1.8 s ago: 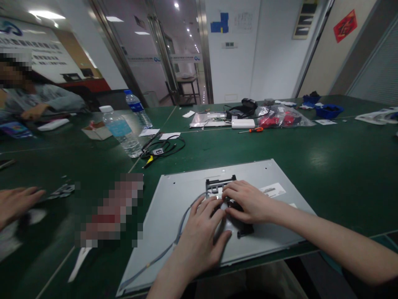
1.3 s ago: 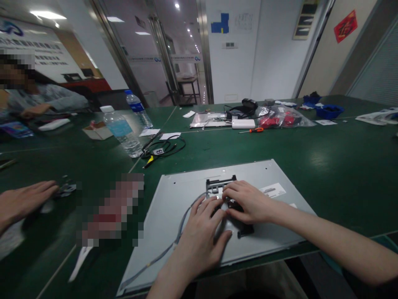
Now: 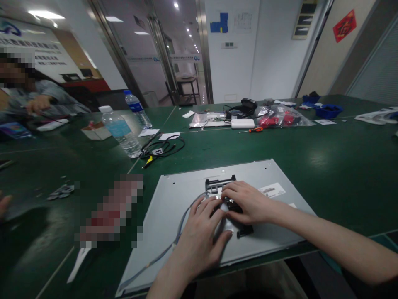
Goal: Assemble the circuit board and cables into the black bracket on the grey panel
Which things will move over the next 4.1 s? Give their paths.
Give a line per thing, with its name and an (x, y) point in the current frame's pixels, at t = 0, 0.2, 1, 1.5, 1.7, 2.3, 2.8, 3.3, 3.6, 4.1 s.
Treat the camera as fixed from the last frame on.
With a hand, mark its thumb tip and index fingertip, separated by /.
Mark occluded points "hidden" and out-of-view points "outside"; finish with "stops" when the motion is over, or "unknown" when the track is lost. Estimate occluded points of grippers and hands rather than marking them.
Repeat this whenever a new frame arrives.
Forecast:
left hand: (227, 231)/(230, 218) (227, 228)/(230, 218) (224, 224)/(228, 218) (224, 224)/(229, 207) (223, 223)/(229, 207) (223, 224)/(229, 208) (223, 225)/(230, 209) (223, 225)/(228, 207) (223, 224)/(229, 209) (224, 224)/(229, 217)
right hand: (228, 215)/(222, 202) (228, 214)/(221, 201) (229, 215)/(221, 201) (227, 218)/(221, 201) (225, 219)/(222, 202) (229, 204)/(223, 201) stops

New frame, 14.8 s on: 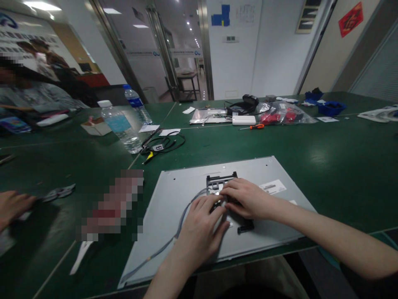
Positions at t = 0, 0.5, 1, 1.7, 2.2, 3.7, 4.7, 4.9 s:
left hand: (226, 221)/(228, 213) (224, 221)/(227, 210) (225, 222)/(228, 215) (226, 223)/(229, 215) (226, 223)/(230, 215) (223, 219)/(227, 202) (225, 218)/(228, 211) (226, 220)/(229, 215)

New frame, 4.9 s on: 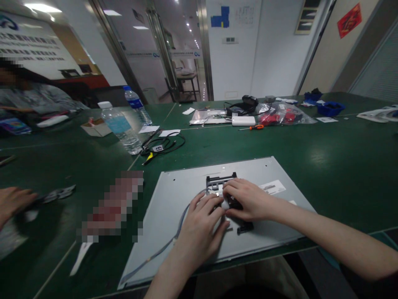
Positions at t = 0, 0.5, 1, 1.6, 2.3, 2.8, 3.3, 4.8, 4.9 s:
left hand: (226, 220)/(229, 216) (225, 223)/(228, 215) (224, 224)/(229, 215) (227, 227)/(230, 212) (226, 224)/(227, 209) (224, 219)/(226, 200) stops
right hand: (229, 213)/(225, 200) (229, 212)/(223, 200) (229, 211)/(223, 200) (230, 207)/(221, 200) (227, 205)/(220, 202) (229, 215)/(220, 200) (227, 215)/(218, 192) (230, 214)/(217, 187) (230, 215)/(217, 187)

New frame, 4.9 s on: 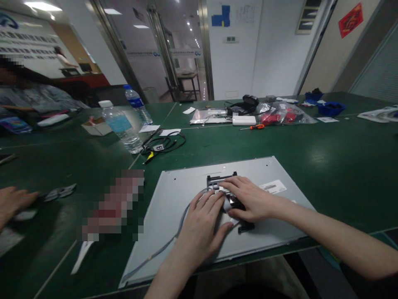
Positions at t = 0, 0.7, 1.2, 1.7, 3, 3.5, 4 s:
grey panel with black bracket: (220, 213) (220, 213) (220, 213) (220, 215) hidden hidden (297, 195)
left hand: (230, 222)/(229, 200) (229, 223)/(228, 199) (228, 220)/(228, 195) (219, 214)/(220, 192) (209, 223)/(210, 211) (207, 219)/(208, 207) (204, 217)/(204, 197)
right hand: (231, 214)/(218, 186) (229, 215)/(219, 185) (231, 191)/(224, 174) (260, 224)/(254, 212) unknown

